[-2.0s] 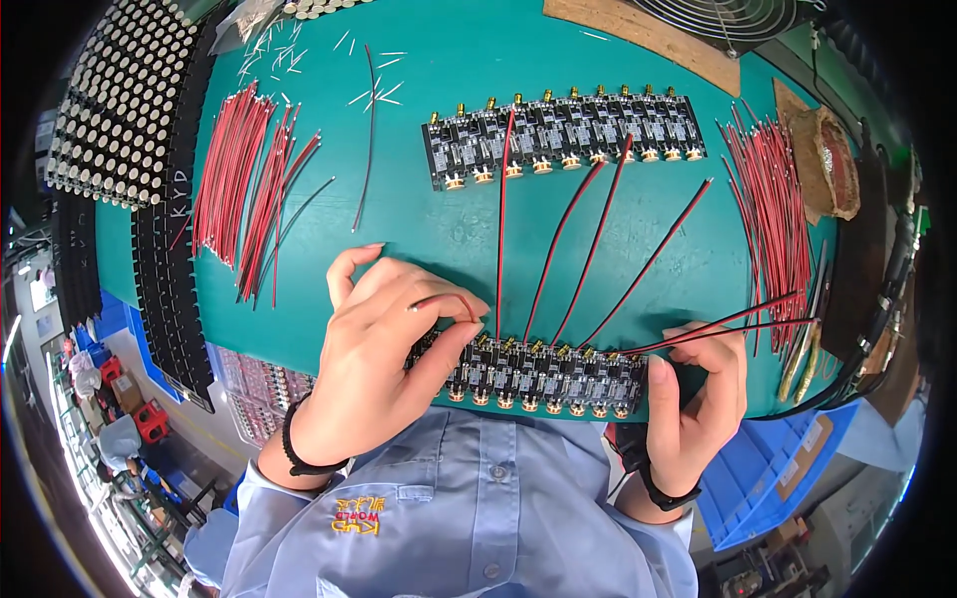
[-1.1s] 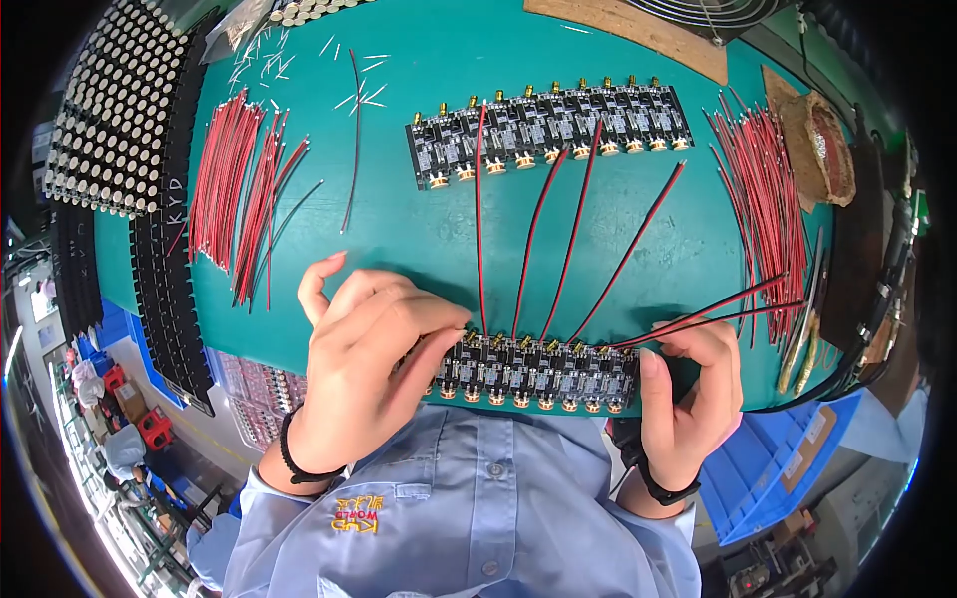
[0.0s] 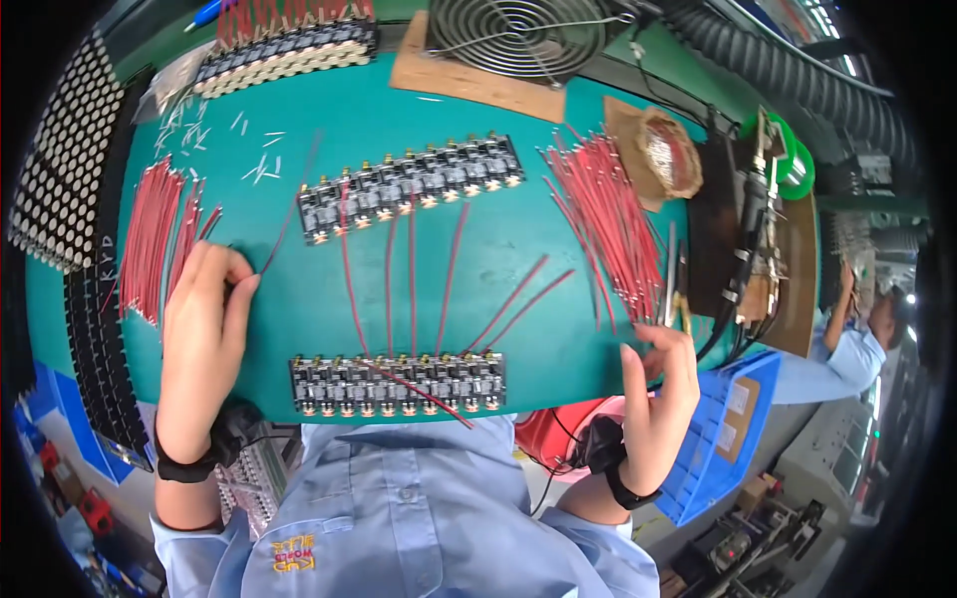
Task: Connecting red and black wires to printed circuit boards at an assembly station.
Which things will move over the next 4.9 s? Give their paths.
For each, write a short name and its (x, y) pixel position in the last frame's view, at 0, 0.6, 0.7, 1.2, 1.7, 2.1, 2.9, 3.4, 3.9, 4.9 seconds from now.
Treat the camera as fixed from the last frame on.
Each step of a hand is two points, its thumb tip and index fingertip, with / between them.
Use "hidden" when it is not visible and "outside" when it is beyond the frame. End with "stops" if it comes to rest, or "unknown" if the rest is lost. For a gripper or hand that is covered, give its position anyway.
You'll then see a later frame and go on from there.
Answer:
red and black wire: (423, 393) (423, 393) (423, 393) (423, 393) (482, 386) (388, 298) (334, 270) (365, 291) stops
red and black wire: (295, 206) (141, 275) (145, 269) (337, 329) (461, 380) (390, 313) (301, 274) (229, 296) (208, 342) (213, 339)
red and black wire: hidden (634, 273) (636, 276) (678, 264) (616, 331) (598, 334) (589, 393) (568, 300) (579, 309) (556, 321)
left hand: (251, 283)/(240, 277) (160, 336)/(168, 321) (171, 341)/(180, 328) (329, 424)/(323, 422) (363, 430)/(356, 426) (342, 403)/(331, 403) (329, 392)/(325, 394) (292, 396)/(281, 391) (282, 379)/(274, 371) (281, 370)/(272, 363)
right hand: (630, 353)/(644, 336) (639, 332)/(642, 312) (642, 336)/(646, 318) (673, 337)/(679, 323) (562, 356)/(560, 341) (554, 358)/(553, 346) (535, 363)/(543, 357) (526, 346)/(541, 337) (523, 353)/(530, 325) (516, 349)/(520, 332)

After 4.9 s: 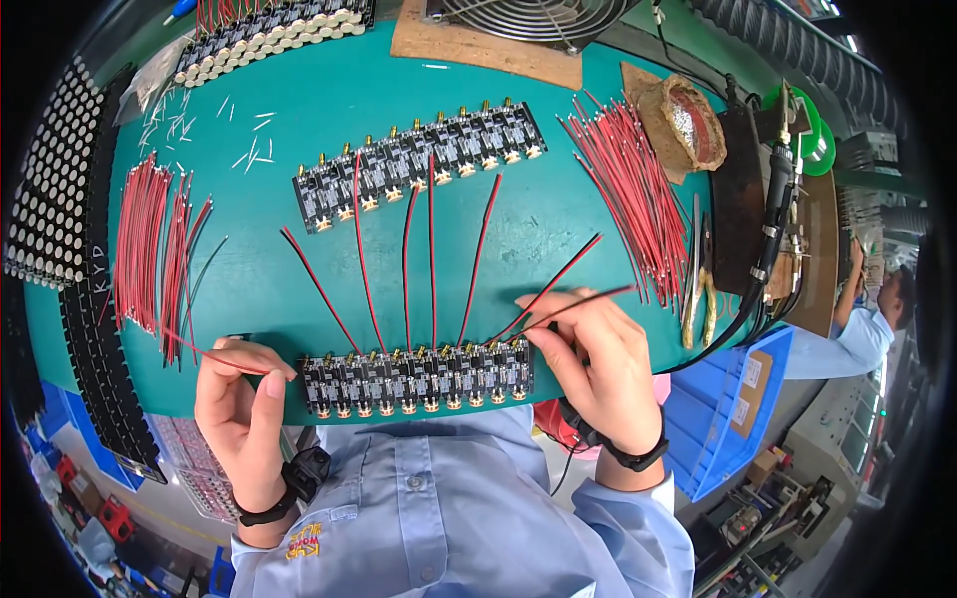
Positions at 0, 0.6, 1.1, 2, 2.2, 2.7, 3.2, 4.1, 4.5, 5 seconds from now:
red and black wire: (202, 353) (195, 362) (195, 367) (290, 505) (272, 511) (304, 510) (326, 496) (267, 277) (265, 277) (257, 289)
red and black wire: (576, 303) (571, 264) (589, 297) stops
left hand: (279, 377)/(268, 370) (288, 385)/(282, 381) (324, 417)/(326, 410) (394, 483)/(393, 470) (398, 480)/(402, 472) (397, 494)/(402, 478) (388, 478)/(395, 466) (330, 361)/(326, 352) stops
right hand: (531, 334)/(536, 316) (532, 339)/(542, 289) (583, 410)/(640, 360) (411, 463)/(405, 454) (422, 466)/(412, 459) (416, 477)/(405, 457) (415, 480)/(403, 463) (482, 414)/(478, 403) (474, 412)/(472, 398) (479, 407)/(477, 396)

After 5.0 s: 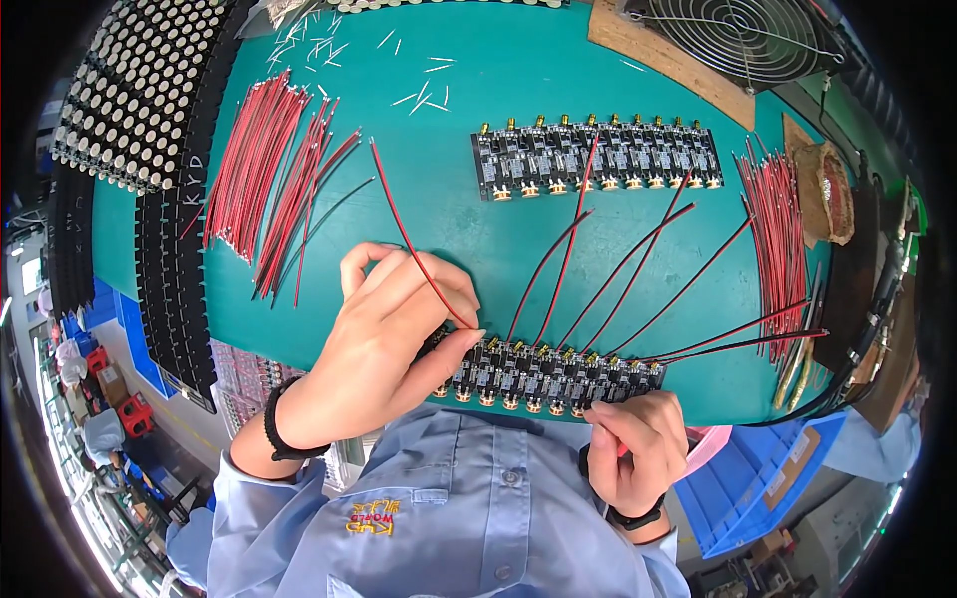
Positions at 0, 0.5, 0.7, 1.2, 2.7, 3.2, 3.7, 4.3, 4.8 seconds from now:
red and black wire: (408, 244) (412, 255) (413, 280) (417, 265) (471, 228) stops
red and black wire: (304, 247) (304, 247) (304, 247) (304, 247) (304, 247) (358, 239) (266, 292) (364, 373) (389, 286)
left hand: (458, 339)/(461, 327) (459, 341)/(461, 331) (460, 344)/(464, 338) (462, 342)/(469, 333) (309, 303)/(305, 294) (312, 309)/(308, 299) (290, 298)/(294, 292) (411, 320)/(401, 305) (431, 317)/(416, 308)
right hand: (595, 418)/(599, 407) (595, 416)/(599, 406) (595, 417)/(599, 406) (593, 413)/(599, 406) (721, 416)/(728, 394) (725, 407)/(734, 385) (727, 405)/(736, 383) (742, 378)/(748, 357) (737, 374)/(743, 354)

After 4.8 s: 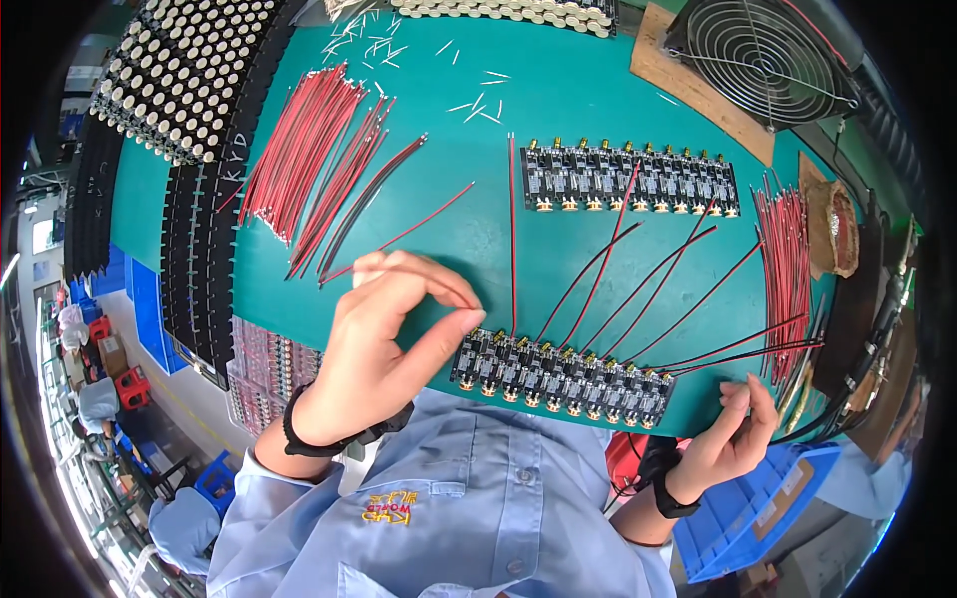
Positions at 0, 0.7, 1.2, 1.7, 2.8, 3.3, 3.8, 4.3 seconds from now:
red and black wire: (434, 280) (489, 300) (492, 302) (500, 313) (485, 295) (493, 237) (512, 254) (512, 254)
left hand: (463, 315)/(452, 304) (481, 332)/(477, 319) (483, 327)/(479, 317) (483, 323)/(481, 320) (470, 329)/(478, 307) (470, 321)/(467, 293) (363, 258)/(347, 220) (325, 28)/(319, 33)

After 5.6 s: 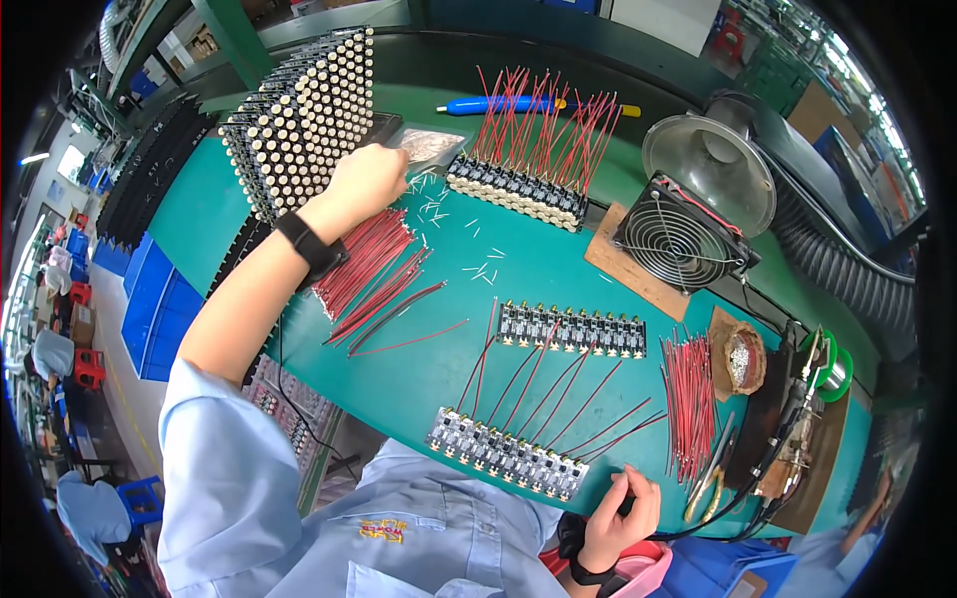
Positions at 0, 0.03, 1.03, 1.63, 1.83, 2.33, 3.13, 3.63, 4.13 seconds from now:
bunch of small white pins: (406, 173) (406, 173) (456, 532) (463, 515) (460, 510) (448, 509) (442, 467) (435, 459) (437, 451)
left hand: (395, 175)/(393, 176) (394, 178)/(393, 178) (445, 534)/(453, 538) (448, 518)/(454, 512) (452, 521)/(459, 511) (449, 503)/(451, 496) (434, 466)/(431, 455) (427, 459)/(422, 449) (429, 451)/(421, 440)
right hand: (622, 477)/(627, 471) (623, 477)/(627, 470) (435, 540)/(453, 508) (447, 525)/(455, 498) (455, 520)/(459, 500) (445, 516)/(452, 505) (432, 470)/(442, 455) stops

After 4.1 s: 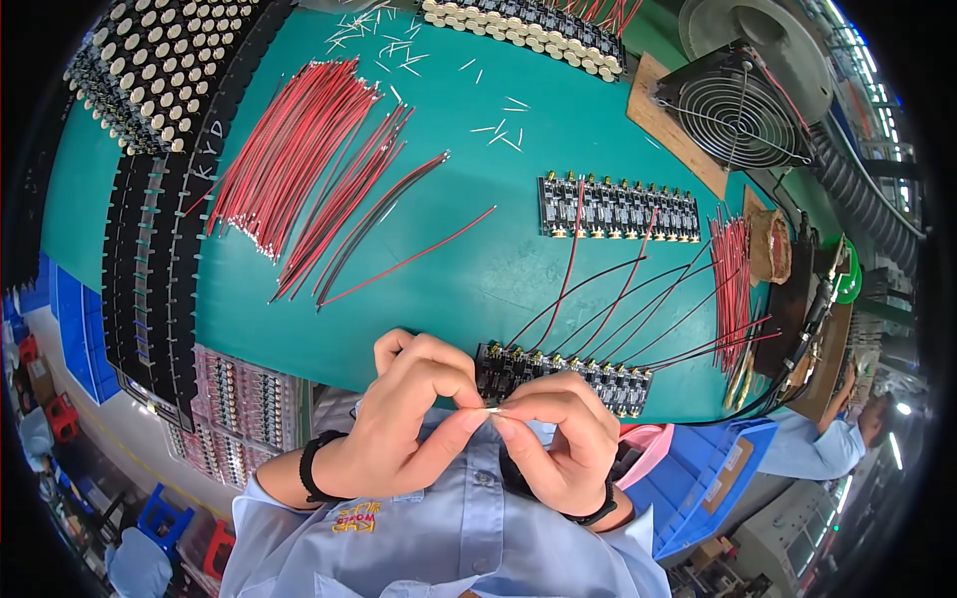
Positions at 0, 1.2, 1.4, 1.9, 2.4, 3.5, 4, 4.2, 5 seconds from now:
bunch of small white pins: (492, 410) (473, 372) (481, 380) (497, 407) (483, 379) (496, 392) (492, 391) (493, 391) (512, 403)
left hand: (480, 413)/(468, 404) (455, 380)/(446, 375) (459, 387)/(450, 383) (478, 411)/(471, 402) (463, 387)/(454, 382) (477, 401)/(471, 393) (474, 397)/(468, 394) (472, 399)/(467, 394) (491, 410)/(486, 406)
right hand: (488, 425)/(506, 409) (522, 373)/(524, 363) (516, 382)/(525, 364) (505, 420)/(520, 409) (539, 375)/(548, 370) (550, 394)/(565, 391) (560, 373)/(567, 374) (559, 374)/(567, 376) (549, 404)/(563, 396)

